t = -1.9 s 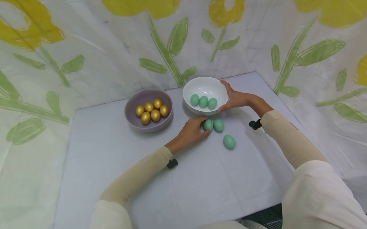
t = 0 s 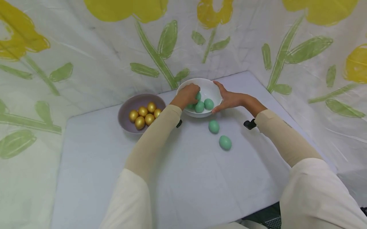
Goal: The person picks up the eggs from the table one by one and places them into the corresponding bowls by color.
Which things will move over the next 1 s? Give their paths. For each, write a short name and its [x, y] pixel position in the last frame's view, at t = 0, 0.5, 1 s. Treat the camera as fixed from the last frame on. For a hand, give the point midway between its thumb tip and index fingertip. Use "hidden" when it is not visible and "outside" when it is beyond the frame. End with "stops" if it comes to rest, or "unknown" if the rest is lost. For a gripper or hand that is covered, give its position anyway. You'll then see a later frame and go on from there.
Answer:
left hand: [196, 98] [198, 90] [219, 91]

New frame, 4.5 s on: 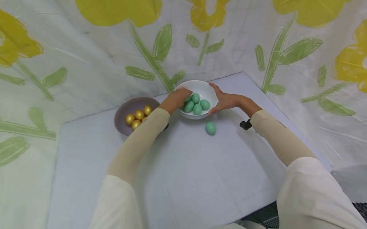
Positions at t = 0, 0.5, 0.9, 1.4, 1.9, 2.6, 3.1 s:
mint green egg: [210, 128] [210, 128] [210, 128] [210, 128] [209, 128] [195, 101] hidden
left hand: [186, 99] [198, 90] [211, 117] [210, 128] [210, 128] [197, 104] [180, 101]

